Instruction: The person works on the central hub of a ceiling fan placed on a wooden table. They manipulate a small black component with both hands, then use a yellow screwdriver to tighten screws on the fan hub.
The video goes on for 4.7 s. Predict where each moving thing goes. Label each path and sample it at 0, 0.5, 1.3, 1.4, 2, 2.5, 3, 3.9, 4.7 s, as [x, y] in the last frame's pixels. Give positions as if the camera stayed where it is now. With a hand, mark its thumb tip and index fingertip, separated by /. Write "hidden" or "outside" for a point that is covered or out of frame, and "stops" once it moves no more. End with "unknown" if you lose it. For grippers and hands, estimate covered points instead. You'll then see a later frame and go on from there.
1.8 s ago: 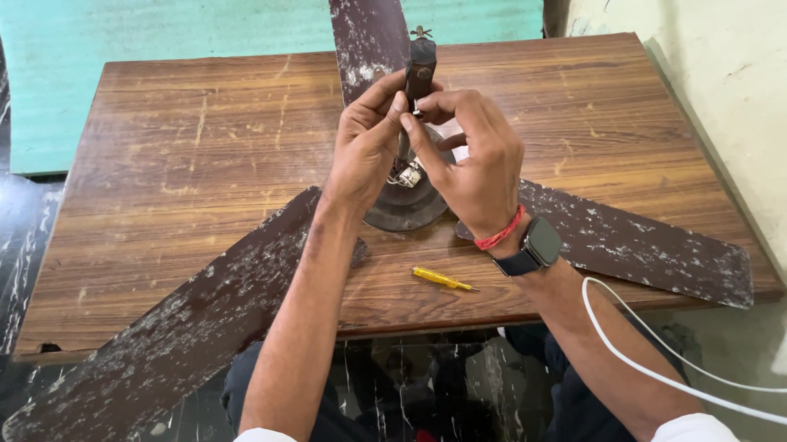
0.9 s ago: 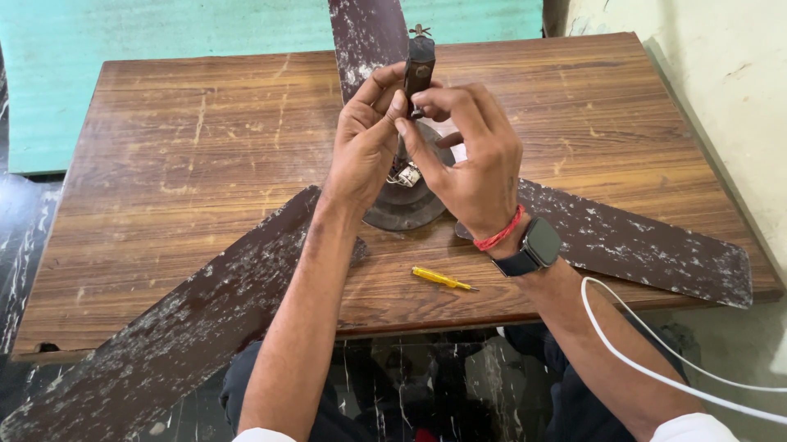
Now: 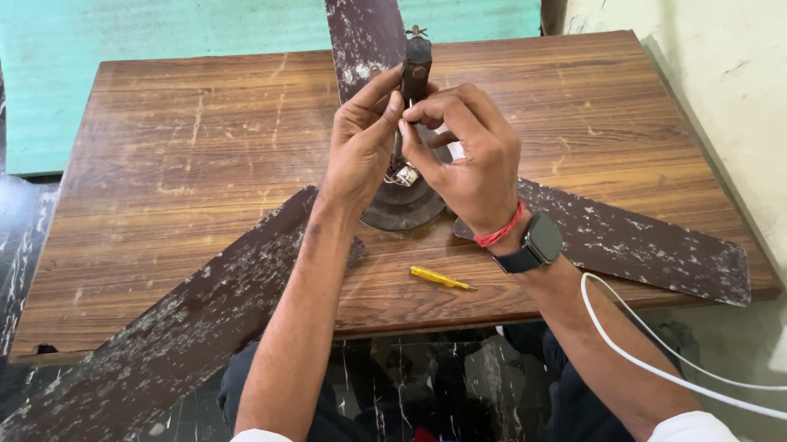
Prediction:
black fan shackle clamp: [417, 68] [420, 69] [418, 67] [418, 66] [398, 39] [373, 30] [371, 57] [386, 274] [382, 279]
small metal bolt: [407, 112] [396, 140] [416, 100] [418, 95] [432, 65] [424, 103] [434, 191] [427, 263] [417, 272]
yellow screwdriver: [440, 279] [440, 279] [440, 279] [440, 279] [440, 279] [440, 279] [440, 279] [440, 279] [415, 288]
brown three-blade ceiling fan: [401, 183] [401, 183] [401, 183] [401, 183] [400, 179] [400, 178] [404, 178] [381, 179] [381, 179]
left hand: [400, 97]/[413, 66] [400, 99]/[411, 67] [401, 96]/[404, 59] [400, 97]/[405, 60] [403, 83]/[385, 34] [386, 70]/[366, 29] [383, 101]/[360, 65] [388, 283]/[381, 260] [379, 290]/[377, 264]
right hand: [405, 123]/[408, 109] [408, 147]/[421, 137] [420, 94]/[429, 66] [423, 91]/[427, 66] [433, 93]/[433, 71] [432, 118]/[428, 103] [444, 194]/[438, 182] [437, 269]/[427, 258] [426, 299]/[423, 271]

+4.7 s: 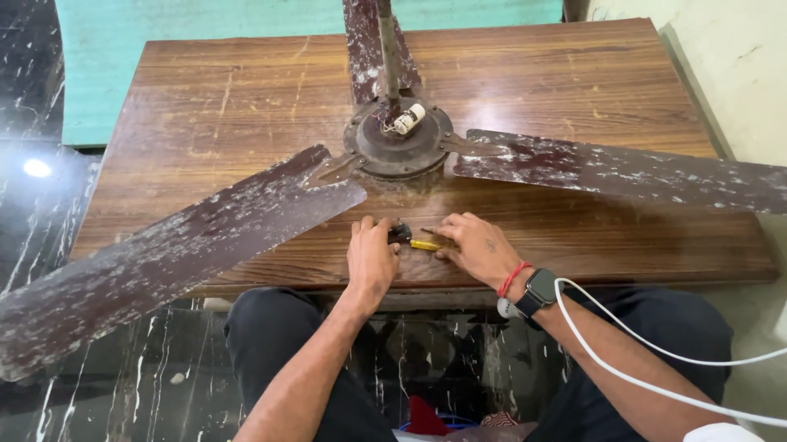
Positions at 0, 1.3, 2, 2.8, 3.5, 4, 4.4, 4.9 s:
black fan shackle clamp: [398, 233] [406, 219] stops
yellow screwdriver: [428, 246] [497, 91] [479, 105] [471, 117] [469, 118] stops
brown three-blade ceiling fan: [398, 139] [410, 128] [405, 130] stops
left hand: [396, 248]/[395, 225] [442, 164]/[365, 107] [444, 180]/[399, 104] stops
right hand: [437, 255]/[436, 231] [488, 97]/[514, 49] [465, 113]/[478, 73] [462, 124]/[466, 89] [461, 127]/[460, 96] [463, 120]/[461, 102] [468, 118]/[464, 106] [465, 120]/[459, 108]

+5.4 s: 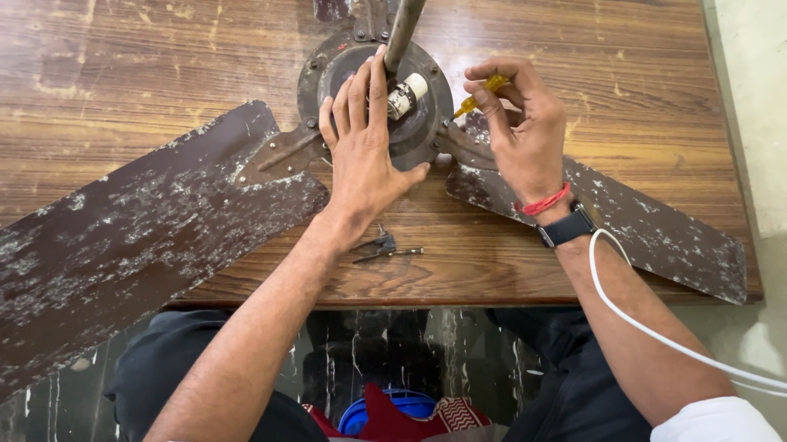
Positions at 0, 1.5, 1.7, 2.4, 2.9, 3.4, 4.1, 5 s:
right hand: [475, 91]/[475, 73] [471, 89]/[469, 69] [470, 91]/[463, 68] [470, 93]/[480, 67] [474, 89]/[484, 65] [470, 93]/[480, 65] [469, 91]/[477, 66] [482, 89]/[492, 65]

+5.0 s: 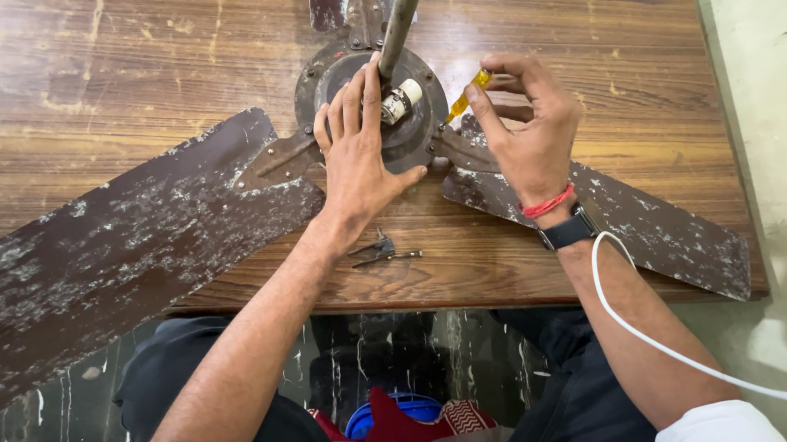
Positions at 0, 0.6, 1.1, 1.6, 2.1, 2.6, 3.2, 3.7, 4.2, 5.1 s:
right hand: [473, 90]/[482, 66] [478, 83]/[483, 70] [482, 83]/[483, 70] [486, 80]/[488, 67] [490, 82]/[489, 69] [489, 80]/[488, 69] [488, 81]/[488, 73] stops

